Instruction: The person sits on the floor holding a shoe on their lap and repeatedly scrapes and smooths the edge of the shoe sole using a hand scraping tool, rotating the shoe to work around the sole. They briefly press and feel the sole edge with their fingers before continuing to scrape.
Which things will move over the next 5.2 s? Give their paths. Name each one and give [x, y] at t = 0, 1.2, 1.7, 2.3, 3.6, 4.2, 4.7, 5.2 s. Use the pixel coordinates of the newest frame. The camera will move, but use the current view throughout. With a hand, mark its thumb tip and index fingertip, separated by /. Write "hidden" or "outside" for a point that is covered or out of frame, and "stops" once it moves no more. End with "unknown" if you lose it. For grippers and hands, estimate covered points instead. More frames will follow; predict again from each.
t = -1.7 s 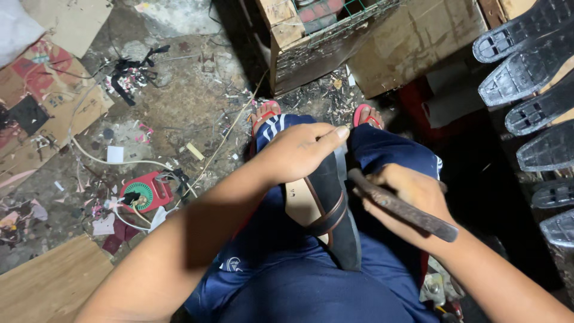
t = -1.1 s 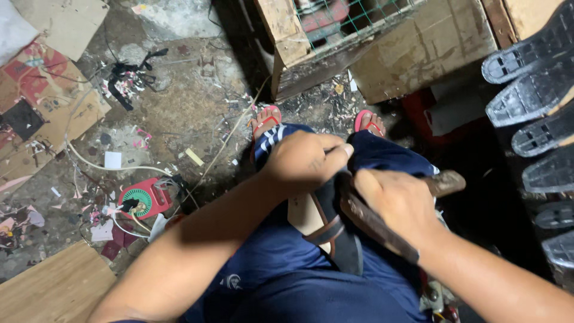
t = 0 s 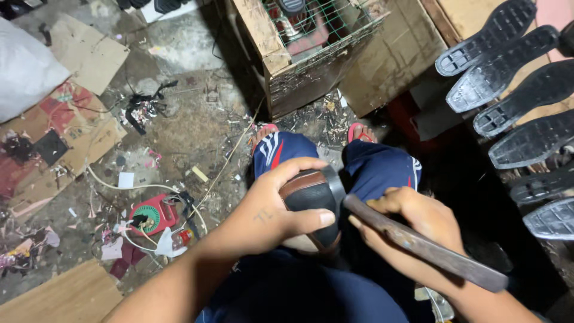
black shoe with brown strap on a last: [312, 203] [334, 223] [335, 235] [329, 223] [340, 208] [336, 201] [345, 192] [346, 192]
cobbler's hammer with wooden handle: [413, 240] [413, 296] [432, 306] [450, 269] [403, 281] [386, 287] [392, 284] [405, 269]
left hand: [324, 222]/[326, 169] [346, 255]/[358, 194] [343, 263]/[360, 209] [327, 255]/[325, 181] [331, 195]/[353, 200] [330, 192]/[345, 188] [336, 199]/[356, 192] [337, 199]/[358, 194]
right hand: [357, 224]/[382, 211] [389, 274]/[407, 264] [382, 282]/[400, 268] [390, 259]/[412, 247] [368, 255]/[388, 260] [361, 259]/[377, 264] [364, 257]/[383, 265] [368, 255]/[386, 253]

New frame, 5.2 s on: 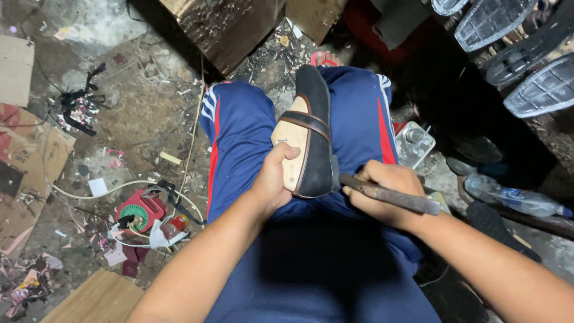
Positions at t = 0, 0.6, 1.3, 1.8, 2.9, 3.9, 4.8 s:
black shoe with brown strap on a last: [308, 135] [312, 130] [308, 129] [313, 129] [238, 107] [295, 165] [299, 162]
cobbler's hammer with wooden handle: [386, 195] [373, 201] [374, 206] [380, 185] [374, 161] [384, 173] [388, 155]
left hand: [299, 145]/[322, 133] [301, 151]/[320, 137] [298, 142]/[319, 130] [300, 152]/[319, 139] [218, 145]/[256, 102] [251, 91]/[250, 97] [261, 89]/[252, 103]
right hand: [347, 192]/[364, 185] [343, 195]/[360, 188] [339, 189]/[358, 191] [343, 187]/[360, 182] [354, 165]/[360, 155] [364, 179]/[375, 170] [349, 175]/[359, 164]

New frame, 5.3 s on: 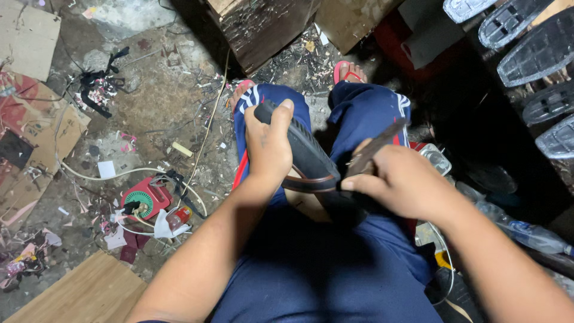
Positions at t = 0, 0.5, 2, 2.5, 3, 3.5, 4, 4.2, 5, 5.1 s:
black shoe with brown strap on a last: [311, 170] [318, 169] [287, 169] [283, 166] [283, 171] [282, 172] [293, 171] stops
cobbler's hammer with wooden handle: [375, 147] [417, 149] [379, 168] [361, 168] [354, 144] [343, 98] [376, 120] [368, 95] [346, 35] [359, 67]
left hand: [285, 105]/[273, 110] [288, 96]/[288, 111] [288, 83]/[263, 85] [284, 89]/[266, 94] [280, 91]/[260, 95] [276, 91]/[263, 97] [273, 67]/[294, 90] [273, 66]/[295, 90] [276, 62]/[293, 81] [287, 67]/[298, 86]
right hand: [348, 184]/[358, 170] [384, 164]/[389, 165] [338, 176]/[347, 158] [321, 172]/[336, 159] [312, 152]/[327, 140] [303, 129]/[316, 121] [331, 136]/[345, 126] [323, 119]/[341, 110] [303, 80]/[318, 79] [321, 95]/[333, 103]

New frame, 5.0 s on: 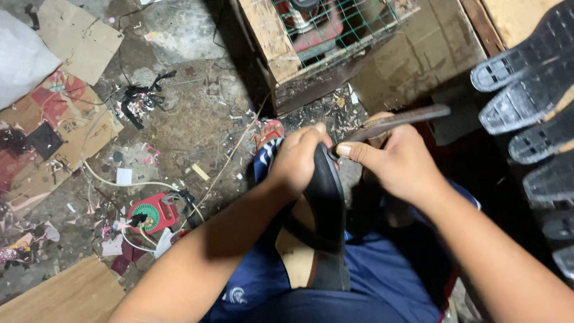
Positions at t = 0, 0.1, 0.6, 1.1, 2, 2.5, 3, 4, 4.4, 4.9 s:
black shoe with brown strap on a last: [317, 224] [318, 225] [298, 228] [297, 221] [295, 222] [300, 223] [302, 224] [298, 222] [308, 235] [318, 247]
cobbler's hammer with wooden handle: [390, 122] [396, 149] [399, 252] [354, 271] [348, 273] [348, 245] [347, 227] [331, 191] [401, 187] [381, 295]
left hand: [320, 126]/[331, 145] [330, 134]/[335, 150] [293, 145]/[294, 150] [291, 136]/[293, 143] [294, 139]/[297, 144] [301, 140]/[304, 148] [303, 139]/[306, 147] [301, 138]/[302, 146] [294, 126]/[316, 156] [323, 143]/[337, 171]
right hand: [343, 150]/[356, 151] [356, 165]/[364, 173] [385, 273]/[377, 259] [334, 263]/[337, 237] [327, 256]/[333, 229] [326, 232]/[334, 208] [326, 222]/[330, 195] [313, 188]/[337, 159] [365, 177]/[378, 145] [354, 260]/[376, 246]

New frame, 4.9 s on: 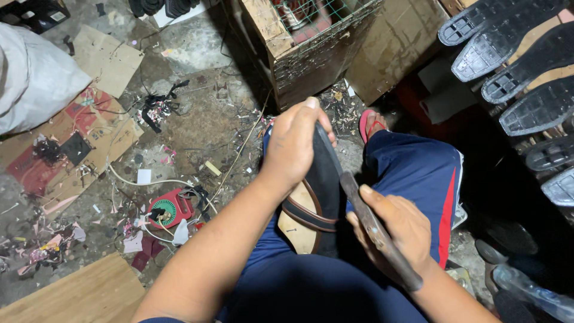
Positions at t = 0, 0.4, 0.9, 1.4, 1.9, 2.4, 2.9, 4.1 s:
black shoe with brown strap on a last: [317, 197] [315, 197] [326, 198] [319, 197] [330, 210] [341, 220] [349, 191] [337, 200]
cobbler's hammer with wooden handle: [377, 231] [371, 233] [395, 175] [442, 207] [429, 212] [446, 195] [418, 182] [418, 248]
left hand: [314, 102]/[329, 129] [306, 102]/[321, 127] [325, 107]/[342, 137] [316, 106]/[331, 134] [330, 127]/[345, 159] [346, 151]/[352, 177] [347, 155]/[354, 154] [325, 153]/[301, 141]
right hand: [351, 208]/[366, 185] [344, 215]/[360, 188] [368, 174]/[390, 166] [400, 213]/[403, 192] [376, 216]/[389, 199] [388, 209]/[400, 190] [409, 195]/[397, 192] [387, 262]/[401, 239]

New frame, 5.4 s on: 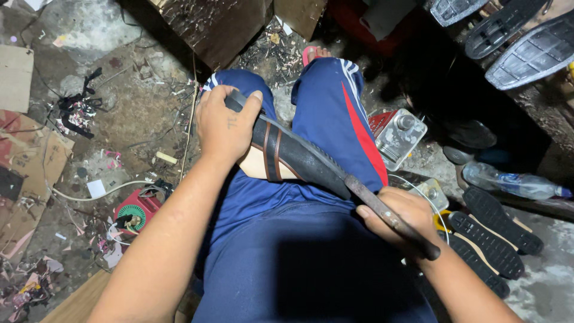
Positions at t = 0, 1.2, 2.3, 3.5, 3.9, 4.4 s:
cobbler's hammer with wooden handle: [389, 216] [381, 220] [382, 228] [377, 182] [373, 180] [418, 173]
right hand: [363, 215]/[378, 217] [360, 213]/[377, 218] [365, 222]/[375, 221] [354, 179]/[359, 178] [349, 178]/[361, 179] [390, 197]/[385, 176]

